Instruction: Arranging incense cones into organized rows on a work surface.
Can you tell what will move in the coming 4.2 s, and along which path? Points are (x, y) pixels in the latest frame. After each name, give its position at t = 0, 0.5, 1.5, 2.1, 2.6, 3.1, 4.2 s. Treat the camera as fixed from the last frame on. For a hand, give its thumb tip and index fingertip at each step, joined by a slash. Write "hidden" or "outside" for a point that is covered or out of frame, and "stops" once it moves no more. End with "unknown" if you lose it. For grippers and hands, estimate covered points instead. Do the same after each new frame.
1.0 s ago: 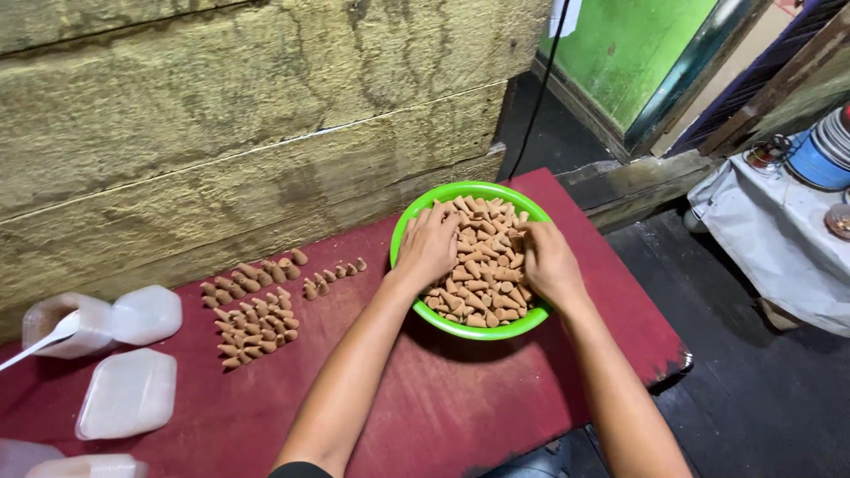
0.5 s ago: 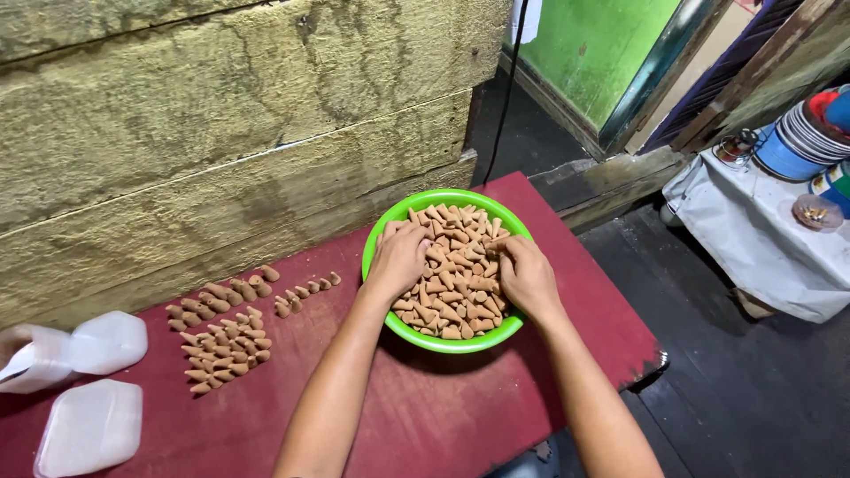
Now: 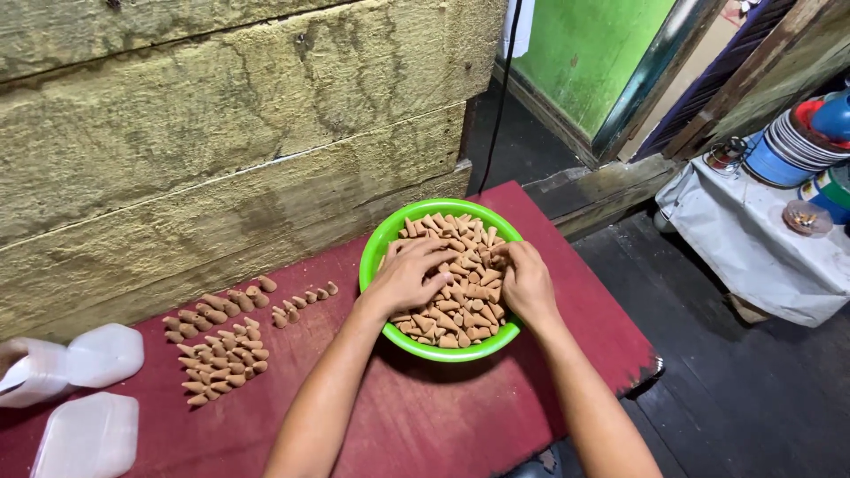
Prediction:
small brown incense cone: hidden hidden hidden hidden (390, 232) (385, 233) (304, 304)
small brown incense cone: hidden hidden hidden hidden hidden (433, 279) (315, 295)
left hand: (447, 278)/(456, 256) (461, 317)/(468, 297) (379, 261)/(391, 245) (394, 252)/(391, 243) (393, 232)/(393, 225) (391, 238)/(393, 232) (306, 302)/(306, 300)
right hand: (511, 262)/(493, 254) (506, 259)/(496, 247) (447, 236)/(449, 244) (463, 227)/(462, 231) (414, 259)/(407, 252) (431, 290)/(437, 279) (325, 308)/(330, 303)

